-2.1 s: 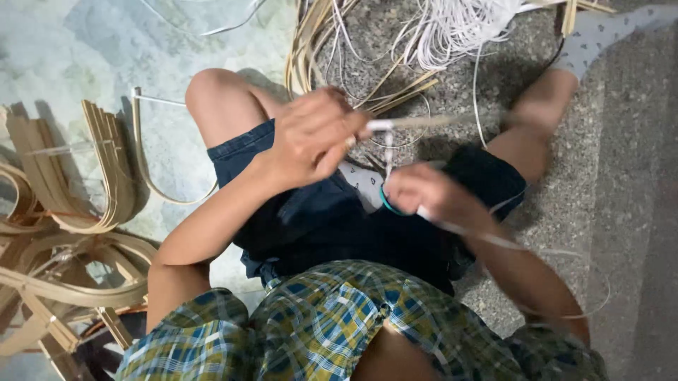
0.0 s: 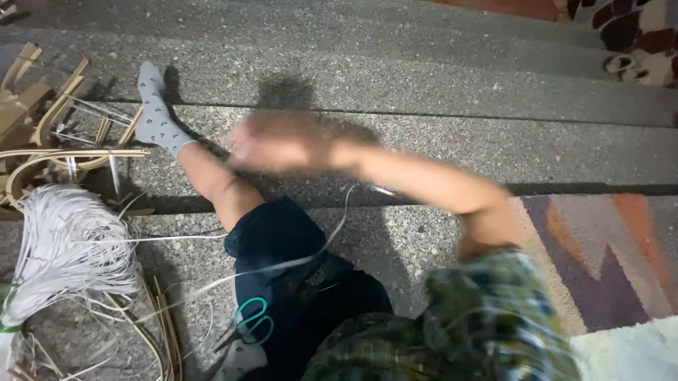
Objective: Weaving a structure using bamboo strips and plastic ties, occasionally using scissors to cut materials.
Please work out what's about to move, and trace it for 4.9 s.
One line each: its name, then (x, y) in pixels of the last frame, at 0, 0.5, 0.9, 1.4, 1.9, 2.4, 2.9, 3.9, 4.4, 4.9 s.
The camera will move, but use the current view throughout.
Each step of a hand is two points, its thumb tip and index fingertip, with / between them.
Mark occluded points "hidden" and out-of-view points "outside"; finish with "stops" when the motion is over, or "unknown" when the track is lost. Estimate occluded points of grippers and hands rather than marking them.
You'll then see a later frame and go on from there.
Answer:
bent bamboo strip frame: hidden hidden hidden (41, 371) outside (124, 321) (155, 363) (150, 358) (129, 371) (135, 354)
white plastic tie: (286, 262) (292, 219) (195, 310) outside (213, 268) (162, 325) (131, 336) (133, 327) (191, 264) (221, 351)
right hand: (249, 155)/(230, 139) (133, 380)/(126, 380) (119, 368)/(125, 370) outside (284, 216)/(286, 220) (166, 338)/(144, 325) (103, 311)/(110, 304) (150, 317)/(151, 317) (171, 347)/(177, 343) (247, 350)/(265, 351)

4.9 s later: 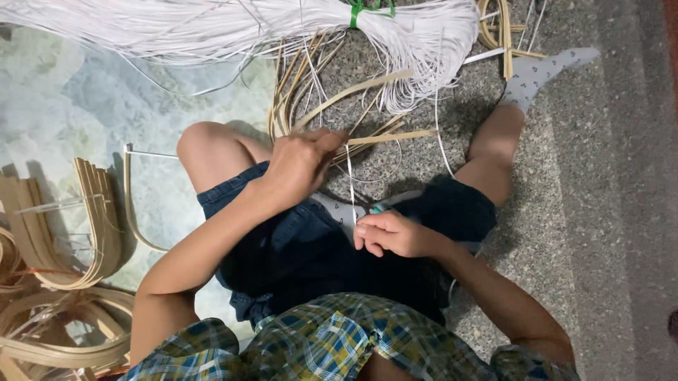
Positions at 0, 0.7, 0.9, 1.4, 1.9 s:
bent bamboo strip frame: (360, 141) (322, 196) (379, 136) (374, 123) (379, 131)
white plastic tie: (353, 201) (365, 235) (401, 205) (379, 162) (379, 191)
left hand: (327, 151)/(341, 136) (305, 190)/(314, 179) (345, 149)/(354, 133) (336, 140)/(349, 111) (342, 147)/(359, 121)
right hand: (364, 228)/(363, 242) (449, 85)/(430, 92) (417, 114)/(402, 114) (400, 180)/(388, 167) (387, 209)/(377, 208)

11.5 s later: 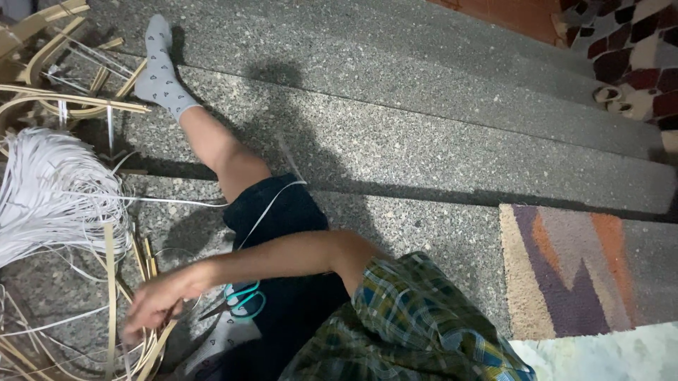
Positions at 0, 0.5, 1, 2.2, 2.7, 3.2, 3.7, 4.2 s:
bent bamboo strip frame: hidden hidden outside (136, 334) (132, 338) (109, 354) (109, 363) (115, 356)
white plastic tie: (263, 214) (258, 207) (250, 222) (127, 294) (96, 316) (193, 362) (211, 322) (209, 300)
right hand: (127, 332)/(137, 342) outside outside (94, 255)/(126, 257) (57, 278)/(87, 279) (217, 357)/(228, 369) (228, 321)/(236, 326) (161, 300)/(174, 303)

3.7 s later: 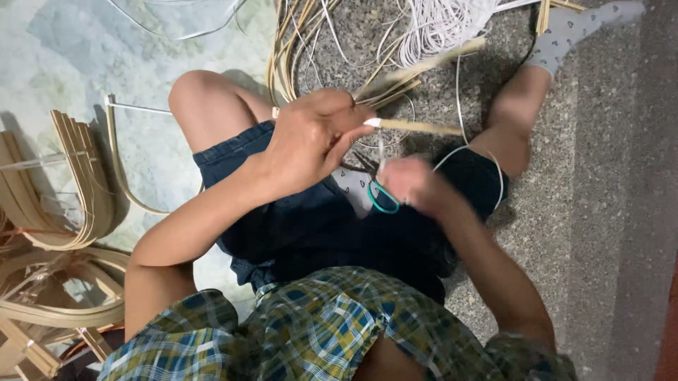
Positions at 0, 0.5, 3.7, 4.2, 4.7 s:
bent bamboo strip frame: (383, 124) (391, 126) (340, 101) hidden hidden
white plastic tie: (382, 161) (422, 166) (387, 86) (509, 163) (622, 160)
left hand: (367, 134)/(373, 117) (367, 135)/(380, 115) (316, 65)/(317, 60) unknown
right hand: (388, 178)/(384, 187) (412, 117)/(409, 128) (407, 65)/(390, 65) (381, 131)/(370, 141) (407, 117)/(407, 101)

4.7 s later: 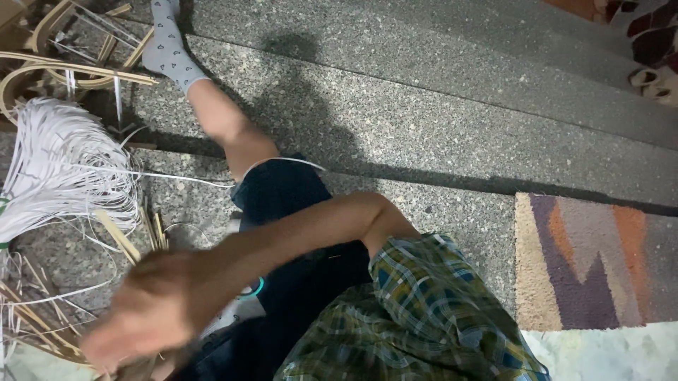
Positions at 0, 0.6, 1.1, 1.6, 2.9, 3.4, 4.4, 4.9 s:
bent bamboo strip frame: hidden (133, 336) (123, 346) (151, 371) outside outside outside outside
white plastic tie: (265, 161) (270, 223) (268, 153) (230, 246) (184, 345) (190, 341) (172, 313) (261, 251)
right hand: (129, 354)/(122, 342) (162, 349)/(164, 352) (146, 339)/(151, 340) (188, 301)/(182, 300) (189, 341)/(208, 342) (191, 333)/(213, 342) (192, 322)/(203, 331) (285, 211)/(287, 212)

